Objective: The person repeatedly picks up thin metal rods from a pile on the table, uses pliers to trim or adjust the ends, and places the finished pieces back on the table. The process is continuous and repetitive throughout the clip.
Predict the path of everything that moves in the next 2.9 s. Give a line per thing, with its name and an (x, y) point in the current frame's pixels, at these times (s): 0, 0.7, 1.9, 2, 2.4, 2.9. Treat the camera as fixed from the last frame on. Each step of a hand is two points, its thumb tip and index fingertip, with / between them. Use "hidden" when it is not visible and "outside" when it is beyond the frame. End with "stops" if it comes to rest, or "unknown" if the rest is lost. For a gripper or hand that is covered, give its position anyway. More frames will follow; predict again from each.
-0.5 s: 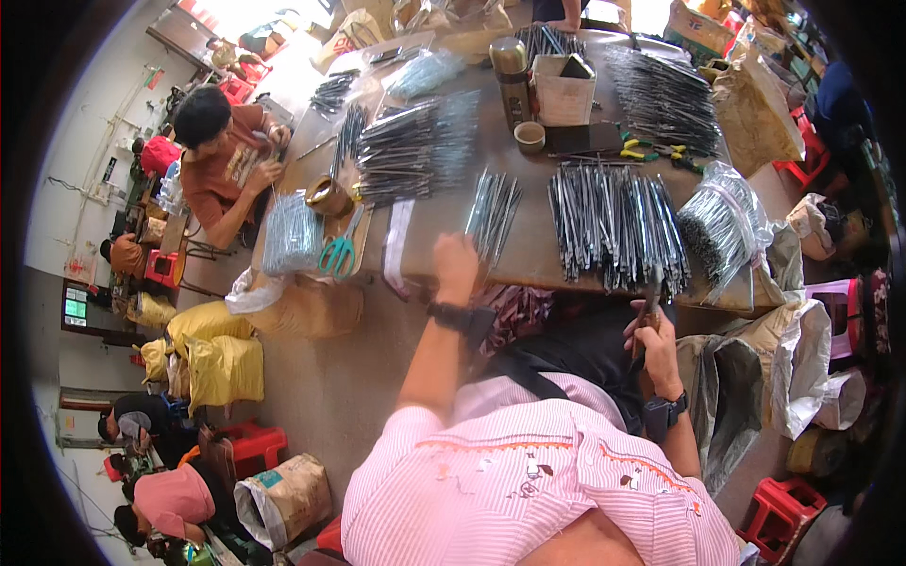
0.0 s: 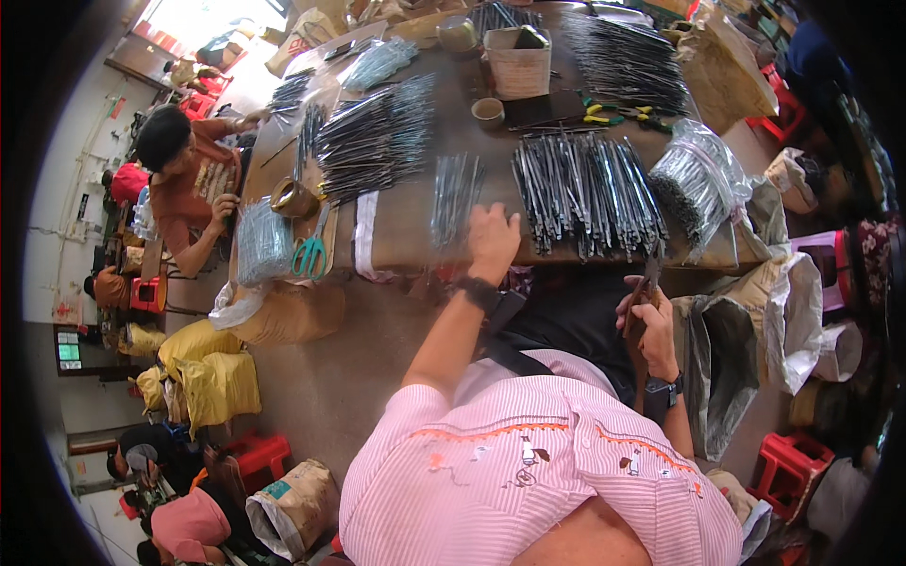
metal pliers: (646, 287) (685, 299) (729, 255) (729, 262) (732, 256) (717, 254)
thin metal rod: hidden hidden (514, 198) (506, 210) (494, 216) (516, 216)
left hand: (516, 216)/(500, 214) (526, 208)/(522, 208) (503, 235)/(508, 225) (494, 243)/(499, 232) (484, 249)/(492, 240) (503, 254)/(511, 245)
right hand: (638, 307)/(627, 282) (676, 320)/(666, 297) (710, 253)/(716, 253) (709, 261)/(712, 260) (713, 250)/(715, 253) (696, 251)/(703, 253)

